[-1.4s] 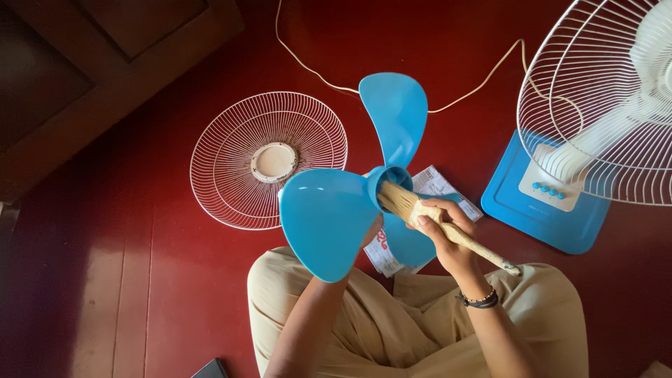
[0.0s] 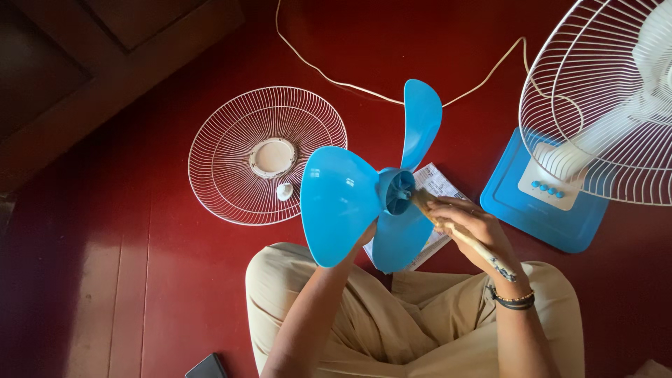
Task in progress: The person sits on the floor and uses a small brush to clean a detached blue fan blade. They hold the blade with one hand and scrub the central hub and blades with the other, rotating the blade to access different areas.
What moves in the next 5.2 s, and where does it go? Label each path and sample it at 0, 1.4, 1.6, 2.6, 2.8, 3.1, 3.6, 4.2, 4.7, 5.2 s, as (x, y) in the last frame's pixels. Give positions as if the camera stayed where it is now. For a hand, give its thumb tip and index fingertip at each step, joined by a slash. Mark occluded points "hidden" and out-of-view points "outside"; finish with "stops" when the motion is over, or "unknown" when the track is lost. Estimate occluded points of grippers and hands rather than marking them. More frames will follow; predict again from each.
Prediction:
wooden-handled paintbrush: (457, 230) (452, 228) (457, 228) (463, 217) (466, 215) (463, 216) (460, 217) (465, 217) (470, 216) (476, 218)
left hand: (374, 198)/(381, 202) (378, 193)/(387, 195) (378, 196)/(378, 197) (375, 191)/(375, 191) (375, 192)/(376, 193) (375, 194)/(376, 194) (377, 197)/(377, 198) (376, 200)/(375, 203) (369, 189)/(379, 190) (368, 188)/(375, 189)
right hand: (440, 225)/(433, 210) (438, 222)/(428, 214) (440, 223)/(429, 214) (437, 218)/(434, 206) (440, 213)/(438, 200) (436, 217)/(433, 204) (434, 217)/(430, 205) (438, 216)/(434, 204) (444, 210)/(443, 198) (447, 211)/(449, 198)

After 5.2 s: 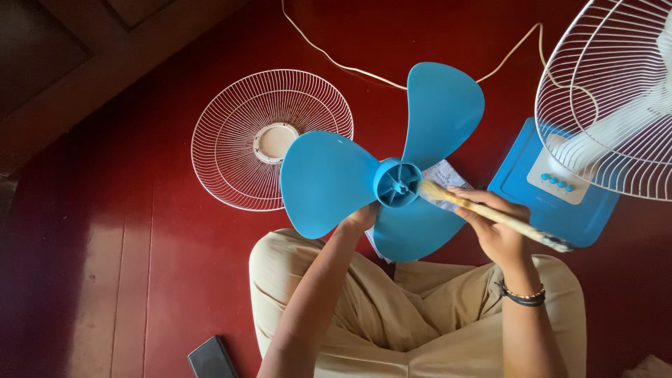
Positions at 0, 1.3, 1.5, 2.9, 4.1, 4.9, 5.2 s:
blue three-bladed fan propeller: (397, 183) (401, 182) (403, 183) (405, 185) (402, 177) (402, 184) (400, 202)
wooden-handled paintbrush: (486, 212) (471, 220) (468, 223) (466, 210) (478, 204) (545, 198) (543, 199)
left hand: (373, 179)/(380, 180) (377, 179)/(390, 186) (388, 188)/(393, 194) (385, 190)/(385, 193) (385, 182)/(385, 181) (415, 195)/(402, 169) (415, 223)/(400, 183)
right hand: (456, 204)/(458, 190) (448, 214)/(445, 198) (445, 217)/(441, 201) (446, 207)/(447, 194) (456, 198)/(459, 188) (515, 191)/(523, 186) (518, 192)/(524, 189)

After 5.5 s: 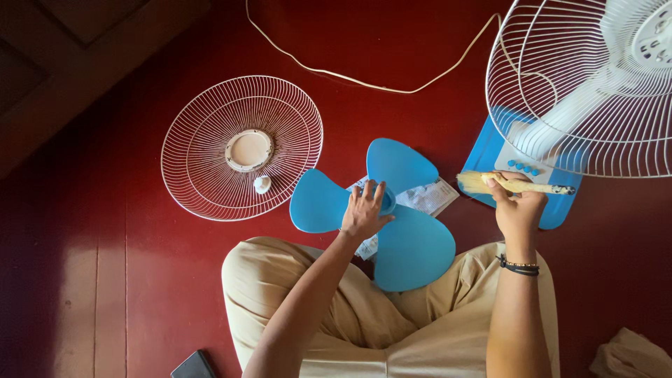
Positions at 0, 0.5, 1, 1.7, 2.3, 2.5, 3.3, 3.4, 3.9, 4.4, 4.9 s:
wooden-handled paintbrush: (512, 185) (506, 184) (444, 193) (464, 188) (431, 203) (432, 202) (426, 215) (422, 220) (392, 222) (392, 217) (397, 219)
left hand: (392, 220)/(381, 182) (397, 217)/(382, 185) (405, 192)/(406, 182) (384, 191)/(387, 183) (389, 201)/(390, 182) (381, 196)/(382, 187) (393, 206)/(386, 193) (390, 207)/(384, 189) (382, 181)/(408, 198) (410, 207)/(415, 192) (417, 214)/(421, 212)
right hand: (489, 178)/(494, 175) (490, 174)/(490, 171) (426, 195)/(424, 186) (450, 184)/(448, 173) (411, 201)/(413, 187) (418, 198)/(420, 183) (388, 218)/(399, 189) (389, 217)/(400, 191) (407, 207)/(396, 194) (421, 193)/(424, 171) (410, 194)/(408, 184)

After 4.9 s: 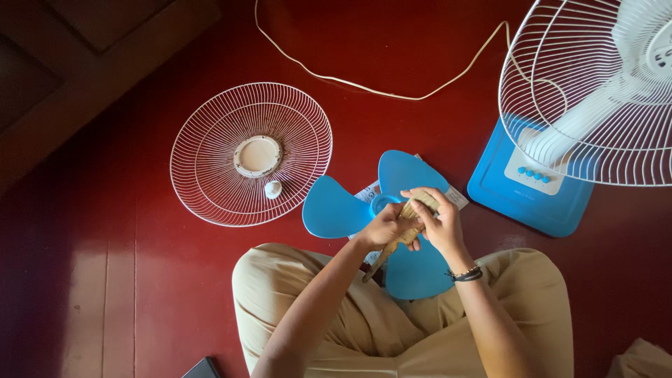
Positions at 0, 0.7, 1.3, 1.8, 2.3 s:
wooden-handled paintbrush: (402, 225) (384, 206) (396, 213) (508, 192) (516, 188)
left hand: (422, 220)/(426, 218) (385, 184)/(391, 180) (345, 172)/(357, 185) (332, 174)/(342, 183) (370, 186)/(374, 189)
right hand: (415, 200)/(413, 190) (388, 229)/(385, 229) (414, 222)/(407, 219) (497, 204)/(507, 206) (511, 200)/(529, 187)

